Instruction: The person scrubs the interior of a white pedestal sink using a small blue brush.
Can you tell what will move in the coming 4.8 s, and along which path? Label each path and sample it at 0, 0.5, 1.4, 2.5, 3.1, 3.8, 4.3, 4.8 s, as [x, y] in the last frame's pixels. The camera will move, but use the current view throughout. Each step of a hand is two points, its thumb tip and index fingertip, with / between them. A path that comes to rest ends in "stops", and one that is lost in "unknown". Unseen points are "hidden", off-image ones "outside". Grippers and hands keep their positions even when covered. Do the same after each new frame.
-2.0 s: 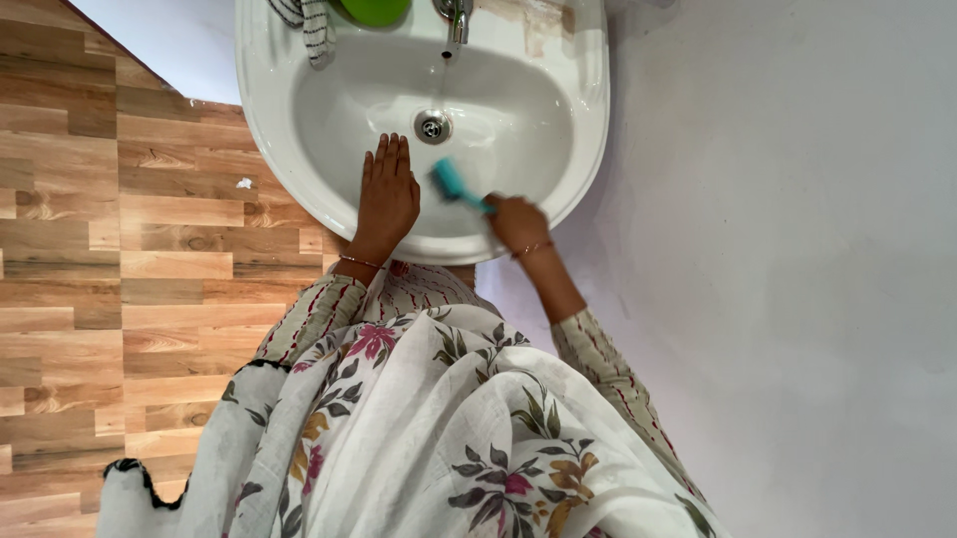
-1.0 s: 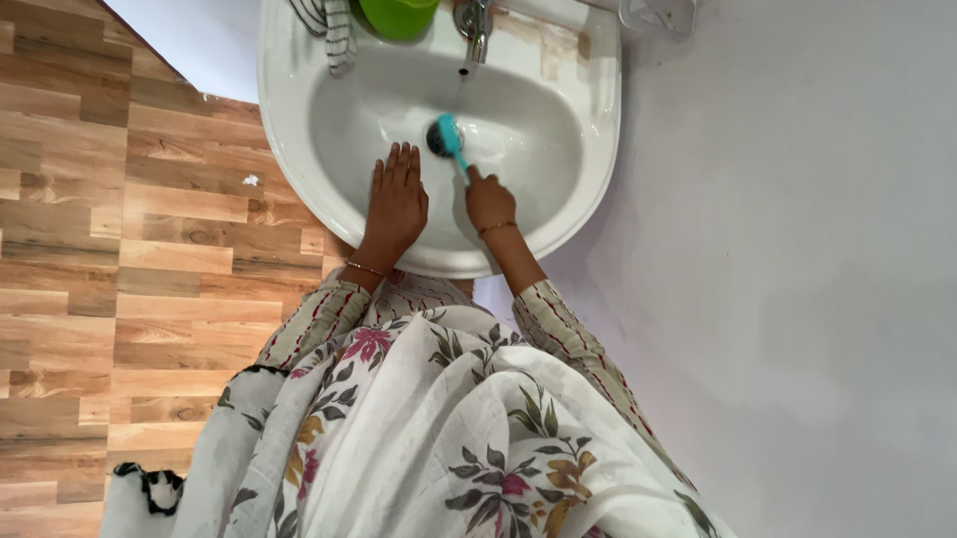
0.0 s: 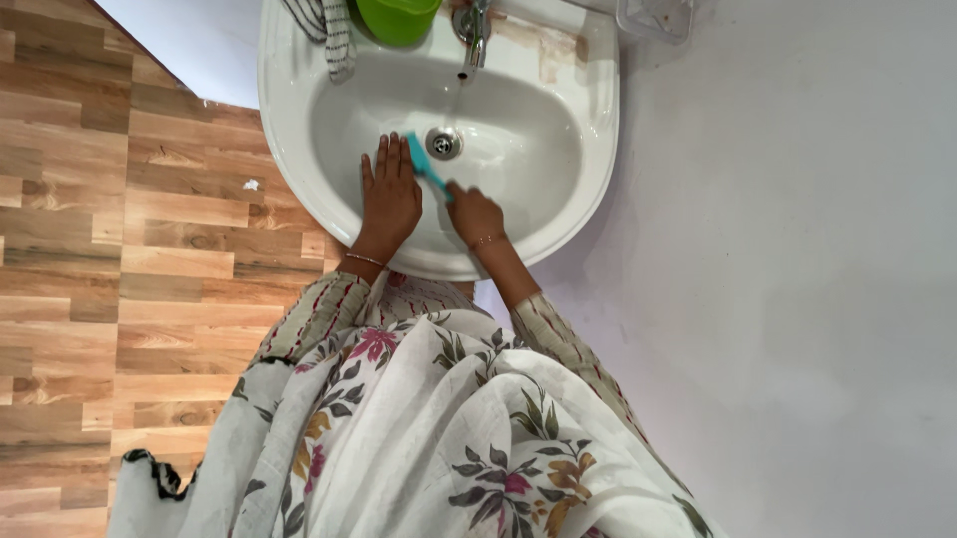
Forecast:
small turquoise scrub brush: [429, 172] [418, 176] [436, 201] [466, 166] [443, 199] [468, 180] [411, 151] [406, 154]
left hand: [411, 182]/[401, 140] [413, 183]/[406, 138] [412, 197]/[410, 155] stops
right hand: [448, 207]/[450, 192] [439, 206]/[440, 190] [466, 228]/[455, 208] [476, 205]/[475, 186] [461, 233]/[459, 212] [486, 211]/[480, 195] [432, 192]/[427, 173] [428, 198]/[428, 175]

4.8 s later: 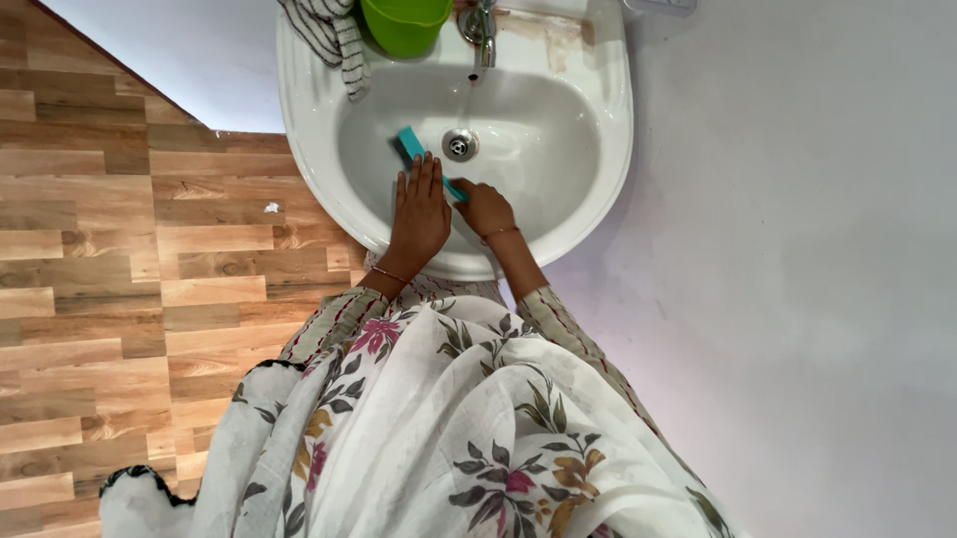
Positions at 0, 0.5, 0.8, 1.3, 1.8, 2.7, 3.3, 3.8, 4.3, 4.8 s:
small turquoise scrub brush: [431, 164] [422, 169] [466, 191] [468, 190] [471, 188] [475, 165] [477, 202] [483, 189] stops
left hand: [442, 200]/[434, 161] [443, 202]/[435, 159] [439, 202]/[431, 158] [437, 199]/[429, 159] [429, 198]/[418, 161] [419, 195]/[409, 156] [417, 197]/[407, 158] [414, 201]/[406, 158] [416, 198]/[406, 155] [423, 197]/[416, 156]
right hand: [456, 205]/[454, 182] [451, 207]/[442, 181] [498, 223]/[490, 199] [495, 224]/[486, 196] [500, 217]/[489, 192] [507, 198]/[493, 174] [512, 222]/[495, 199] [520, 215]/[504, 193] stops

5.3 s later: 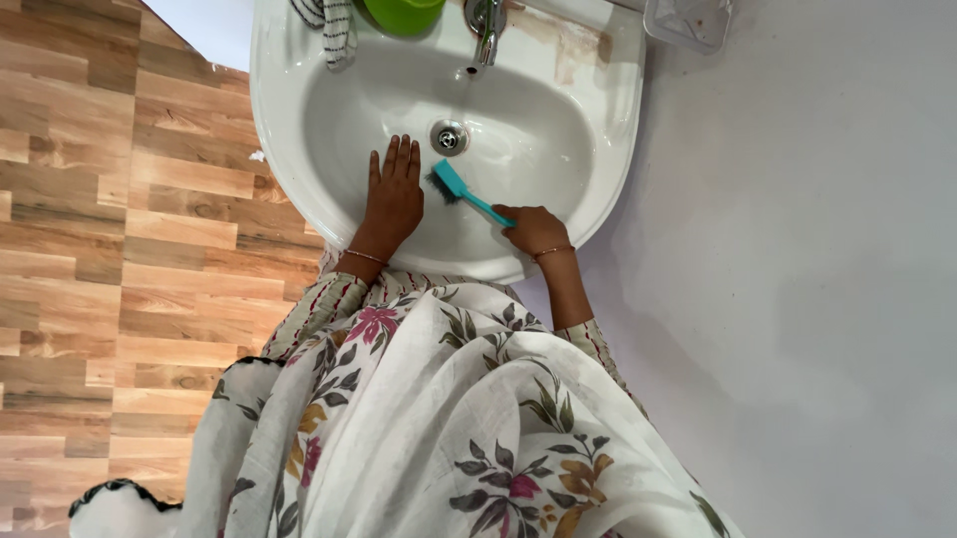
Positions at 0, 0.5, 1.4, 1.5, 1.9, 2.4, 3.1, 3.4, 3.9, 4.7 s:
small turquoise scrub brush: [471, 197] [468, 201] [476, 190] [466, 174] [481, 198] [489, 201] [472, 165] [452, 136] [488, 126] [478, 148]
right hand: [506, 234]/[495, 208] [502, 234]/[490, 209] [507, 223]/[495, 197] [499, 213]/[487, 187] [515, 234]/[503, 209] [516, 230]/[510, 210] [492, 201]/[491, 179] [484, 173]/[473, 147] [532, 148]/[513, 134] [504, 182]/[494, 161]

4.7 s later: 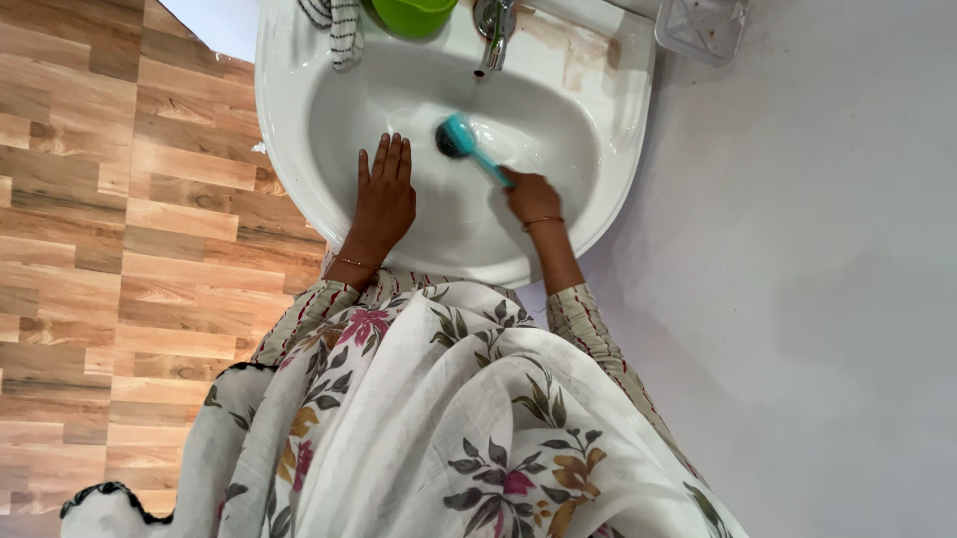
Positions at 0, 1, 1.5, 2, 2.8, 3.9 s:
small turquoise scrub brush: [478, 155] [522, 176] [485, 196] [431, 191] [415, 150] [415, 177]
right hand: [504, 190]/[495, 168] [540, 202]/[530, 186] [505, 225]/[499, 206] [466, 225]/[457, 202] [446, 192]/[439, 164] [447, 210]/[437, 182]

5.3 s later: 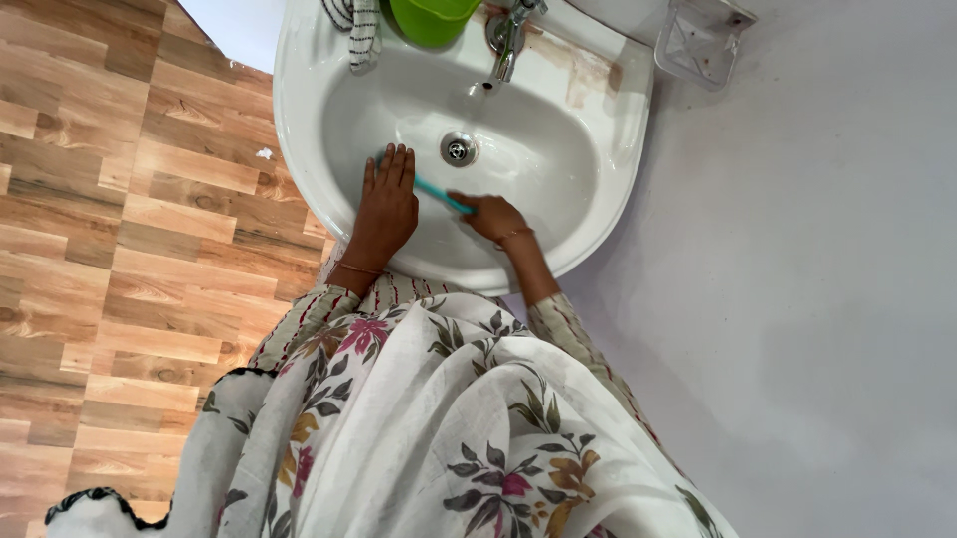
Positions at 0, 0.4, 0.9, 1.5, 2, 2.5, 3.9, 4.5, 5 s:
small turquoise scrub brush: [420, 184] [422, 161] [492, 147] [510, 131] [512, 136] [488, 180] [471, 192] [441, 216] [443, 220]
right hand: [460, 216]/[450, 189] [459, 206]/[453, 177] [527, 170]/[510, 152] [557, 152]/[534, 133] [561, 159]/[538, 140] [507, 217]/[503, 196] [486, 217]/[488, 207] [463, 242]/[462, 229] [474, 244]/[471, 230]

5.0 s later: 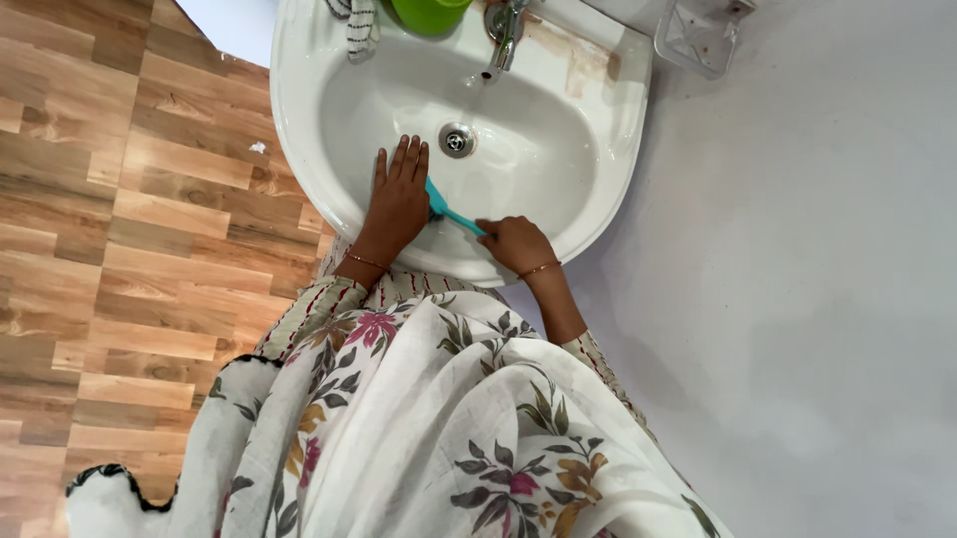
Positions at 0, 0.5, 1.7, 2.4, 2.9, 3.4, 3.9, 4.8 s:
small turquoise scrub brush: [450, 215] [450, 210] [426, 151] [442, 134] [445, 202] [486, 196] [541, 192] [580, 190]
right hand: [481, 240]/[478, 226] [481, 232]/[475, 219] [451, 191]/[450, 169] [479, 168]/[473, 146] [482, 224]/[478, 208] [507, 220]/[506, 211] [542, 219]/[547, 207] [589, 213]/[587, 207]

